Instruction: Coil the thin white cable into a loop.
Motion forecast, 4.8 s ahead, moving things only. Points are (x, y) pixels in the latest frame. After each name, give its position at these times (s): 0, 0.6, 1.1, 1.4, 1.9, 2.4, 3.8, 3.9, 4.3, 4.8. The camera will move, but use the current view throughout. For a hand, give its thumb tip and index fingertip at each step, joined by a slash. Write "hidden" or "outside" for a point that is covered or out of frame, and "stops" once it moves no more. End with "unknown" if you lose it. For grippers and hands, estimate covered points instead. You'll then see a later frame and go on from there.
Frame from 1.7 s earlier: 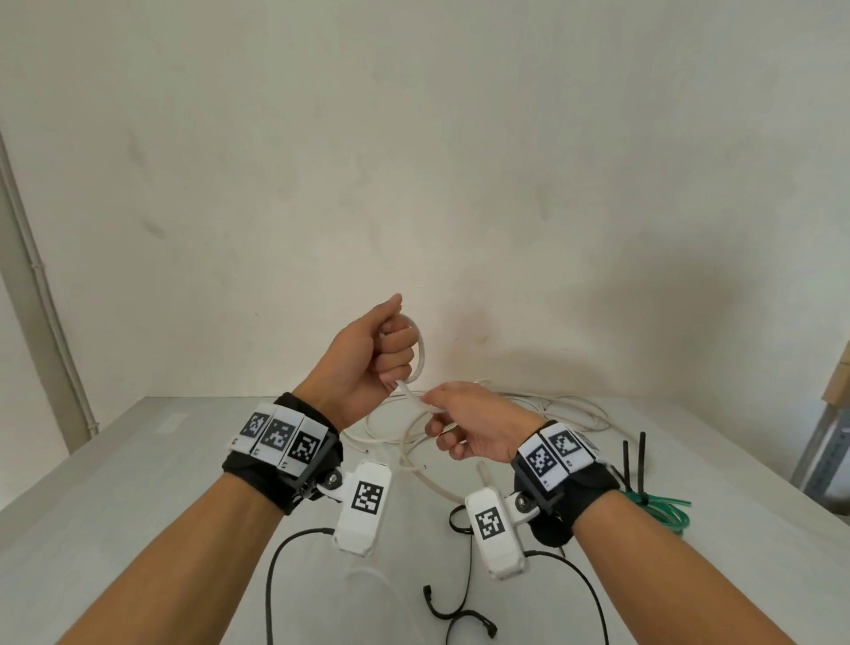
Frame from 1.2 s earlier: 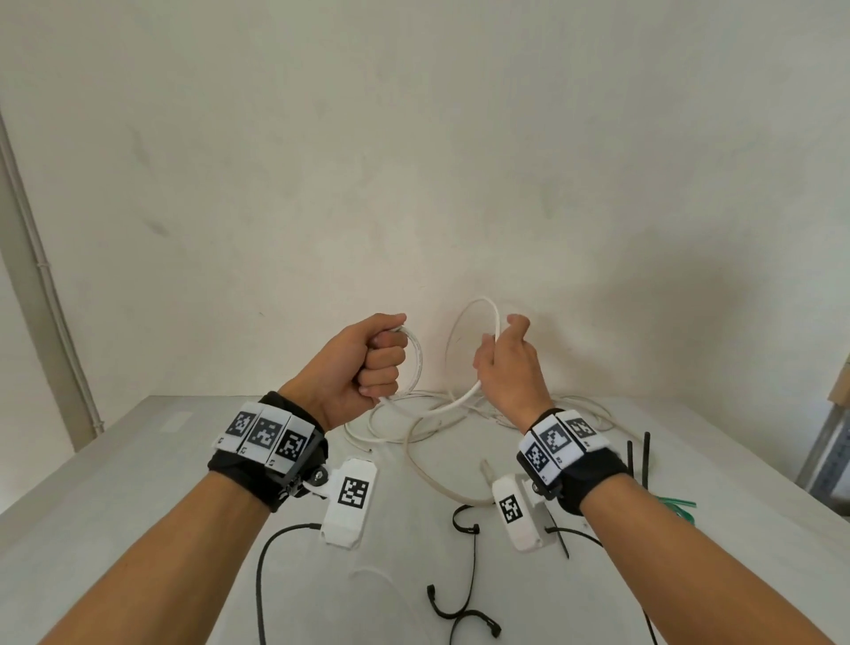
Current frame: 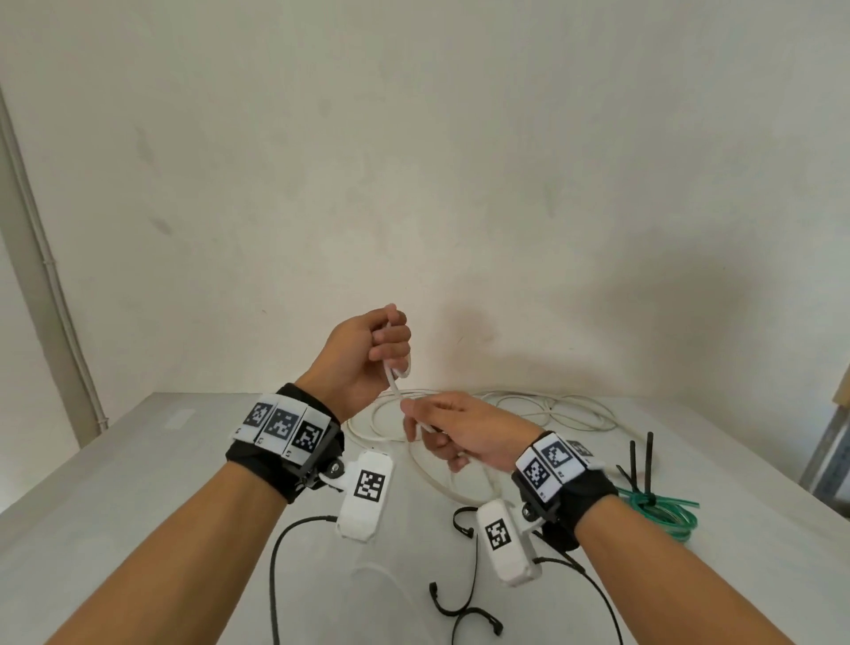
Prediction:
thin white cable: (400, 392) (424, 374) (384, 367) (391, 384) (411, 381) (393, 366) (418, 410) stops
left hand: (396, 314)/(391, 321) (424, 387)/(414, 400) (378, 329)/(375, 333) (397, 326)/(385, 333) (425, 359)/(417, 381) (387, 327)/(397, 347) (405, 318)/(406, 386) (410, 320)/(406, 387) (416, 315)/(422, 385) (439, 330)/(421, 396)
right hand: (401, 399)/(411, 432) (435, 341)/(446, 370) (396, 386)/(404, 413) (397, 411)/(415, 440) (430, 360)/(443, 375) (411, 368)/(411, 387) (435, 364)/(418, 359) (426, 364)/(408, 364) (424, 363)/(417, 354) (430, 368)/(422, 383)

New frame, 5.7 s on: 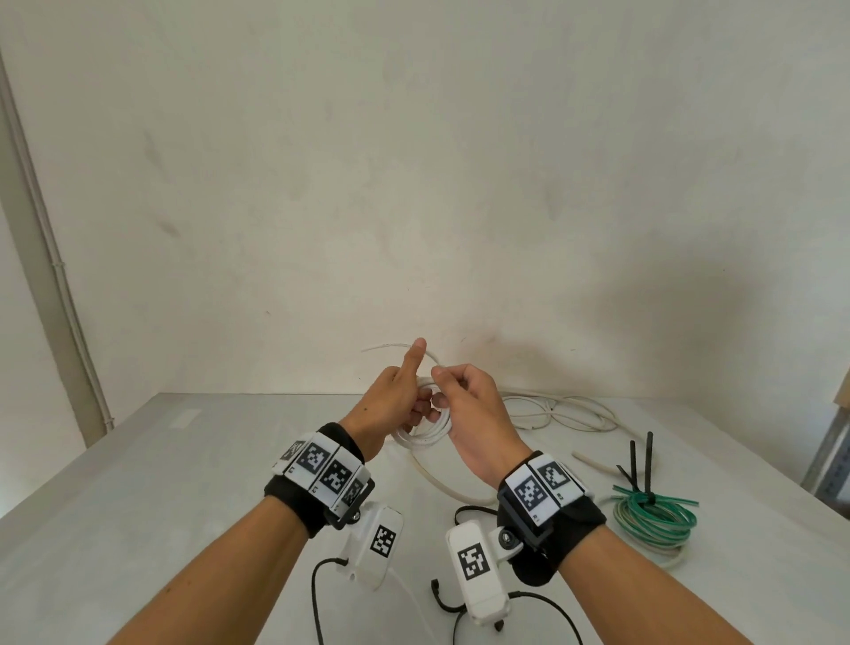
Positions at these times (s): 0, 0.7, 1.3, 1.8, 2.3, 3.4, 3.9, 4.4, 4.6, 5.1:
thin white cable: (422, 412) (446, 403) (439, 419) (430, 420) (429, 424) (422, 422) (430, 423) (433, 417) (434, 414) (450, 415)
left hand: (428, 339)/(431, 402) (442, 372)/(450, 401) (435, 388)/(442, 405) (427, 392)/(437, 394) (429, 394)/(433, 402) (412, 397)/(412, 401) (430, 388)/(436, 397) (426, 378)/(432, 386) (426, 377)/(440, 381) (452, 383)/(443, 388)
right hand: (434, 369)/(430, 379) (470, 361)/(465, 373) (443, 386)/(435, 382) (440, 384)/(424, 384) (440, 386)/(429, 388) (428, 387)/(419, 397) (442, 381)/(426, 362) (452, 375)/(437, 394) (456, 381)/(447, 390) (464, 379)/(467, 390)

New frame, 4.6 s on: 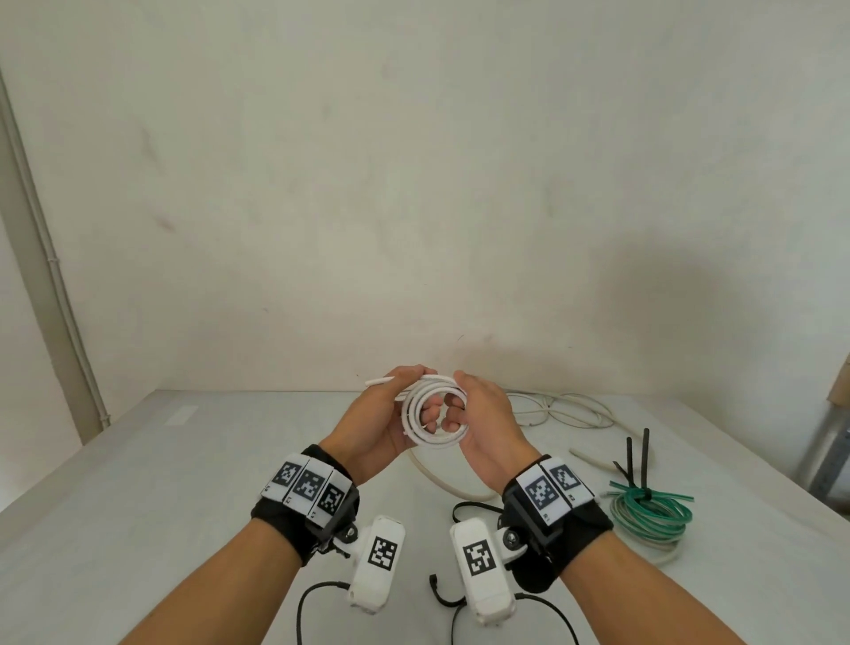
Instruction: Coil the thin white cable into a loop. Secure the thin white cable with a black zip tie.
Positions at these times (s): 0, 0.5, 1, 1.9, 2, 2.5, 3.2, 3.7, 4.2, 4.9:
thin white cable: (433, 410) (449, 411) (445, 386) (445, 384) (445, 390) (438, 395) (418, 425) (405, 422) (422, 425) (432, 425)
black zip tie: (482, 505) (482, 505) (482, 505) (482, 505) (482, 505) (482, 505) (484, 525) (486, 458) (441, 397) (430, 388)
left hand: (426, 373)/(439, 377) (451, 379)/(442, 384) (438, 354)/(431, 388) (431, 357)/(441, 374) (435, 361)/(435, 375) (427, 345)/(441, 388) (413, 384)/(400, 408) (402, 380)/(393, 408) (406, 389)/(409, 413) (436, 387)/(429, 409)
right hand: (455, 377)/(446, 386) (463, 375)/(466, 386) (474, 356)/(457, 366) (474, 369)/(468, 376) (459, 360)/(453, 372) (447, 367)/(443, 392) (444, 521)/(464, 508) (479, 411)/(476, 424) (439, 389)/(435, 391) (428, 418)/(429, 413)

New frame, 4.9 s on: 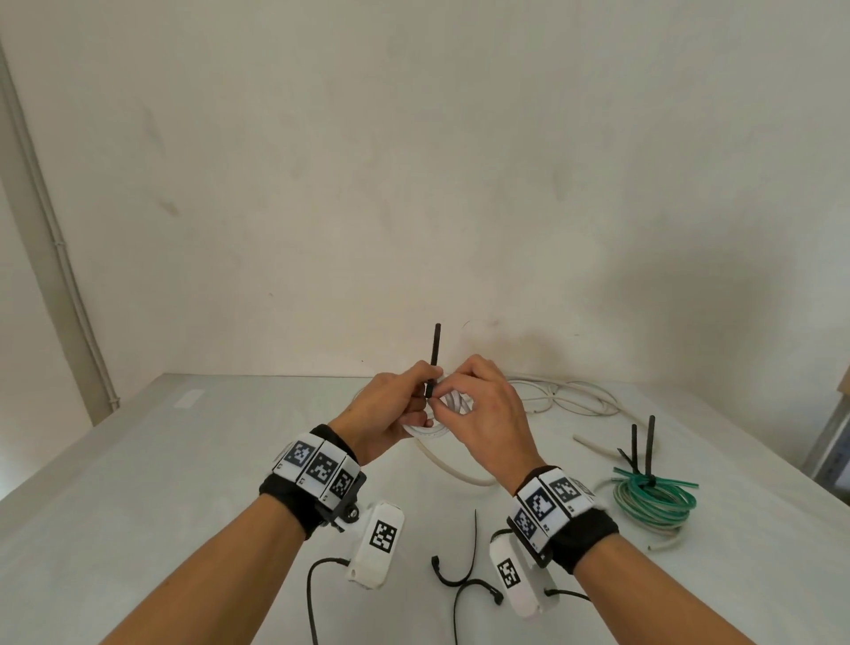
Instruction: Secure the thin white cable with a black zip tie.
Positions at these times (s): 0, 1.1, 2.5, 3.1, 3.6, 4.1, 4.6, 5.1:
thin white cable: (436, 410) (443, 416) (447, 416) (454, 403) (449, 405) (450, 408) (454, 417) (457, 412)
black zip tie: (433, 366) (442, 365) (452, 375) (462, 375) (457, 377) (455, 379) (456, 382) (458, 386)
left hand: (440, 372)/(433, 393) (448, 374)/(431, 407) (456, 363)/(458, 356) (464, 355)/(461, 348) (458, 357)/(458, 359) (457, 362)/(456, 370) (457, 364)/(457, 367) (457, 359)/(459, 358)
right hand: (431, 403)/(433, 397) (450, 382)/(436, 384) (472, 360)/(458, 370) (473, 346)/(461, 353) (466, 343)/(452, 345) (471, 352)/(457, 345) (470, 356)/(456, 353) (472, 343)/(455, 365)

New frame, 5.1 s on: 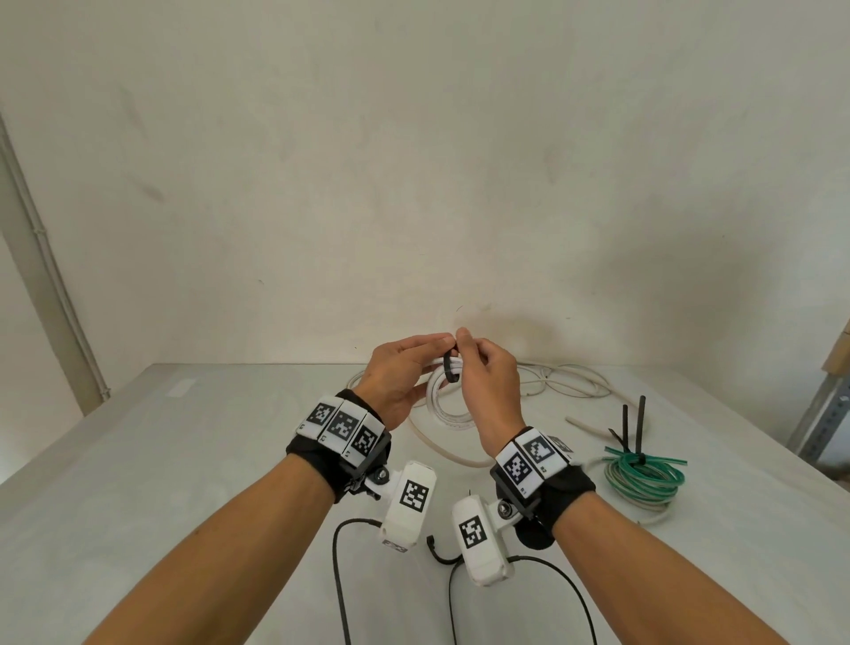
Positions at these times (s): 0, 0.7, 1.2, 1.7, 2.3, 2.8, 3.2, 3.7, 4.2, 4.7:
thin white cable: (450, 395) (450, 398) (453, 403) (454, 416) (449, 407) (453, 402) (447, 400) (444, 399) (441, 391) (436, 396)
black zip tie: (449, 364) (450, 370) (450, 380) (448, 391) (431, 352) (454, 356) (450, 348) (455, 343) (456, 341) (455, 349)
left hand: (449, 342)/(452, 342) (442, 345)/(440, 352) (443, 353)/(445, 360) (440, 368)/(444, 371) (414, 332)/(422, 344) (457, 370)/(458, 374) (444, 337)/(441, 359) (443, 350)/(440, 361) (429, 338)/(436, 357) (415, 358)/(418, 371)
right hand: (465, 326)/(448, 348) (445, 352)/(442, 363) (442, 350)/(440, 371) (440, 356)/(440, 395) (436, 361)/(431, 384) (456, 343)/(445, 369) (448, 343)/(438, 351) (452, 337)/(449, 346) (452, 337)/(446, 344) (456, 345)/(449, 352)

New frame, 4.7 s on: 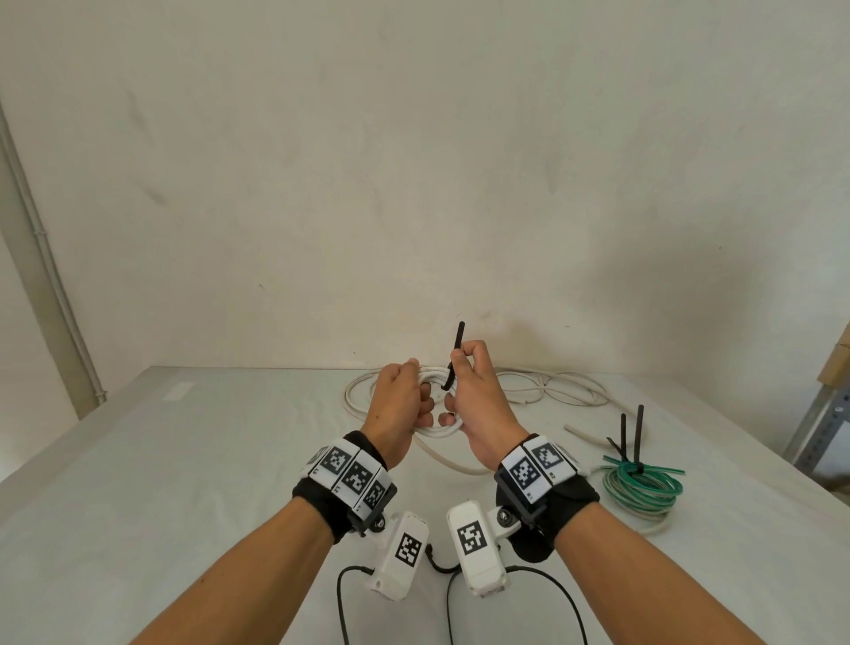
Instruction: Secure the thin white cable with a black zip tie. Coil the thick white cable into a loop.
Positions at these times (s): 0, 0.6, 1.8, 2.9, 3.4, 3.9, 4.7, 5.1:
thin white cable: (436, 403) (437, 408) (447, 414) (461, 410) (474, 408) (510, 412) (545, 469) hidden
black zip tie: (456, 356) (452, 352) (464, 355) (472, 361) (474, 371) (483, 391) (517, 448) (515, 446)
thick white cable: (515, 386) (515, 386) (515, 386) (515, 386) (515, 386) (515, 386) (515, 386) (500, 368)
left hand: (415, 365)/(418, 378) (449, 358)/(450, 371) (464, 373)/(462, 386) (461, 345)/(462, 372) (465, 392)/(484, 411) (472, 382)/(469, 404) (432, 464)/(439, 453) (440, 416)/(443, 408)
right hand: (457, 352)/(449, 359) (452, 351)/(446, 354) (468, 350)/(465, 359) (471, 381)/(461, 392) (467, 405)/(469, 406) (497, 413)/(506, 403) (525, 453)/(535, 436) (464, 397)/(471, 427)

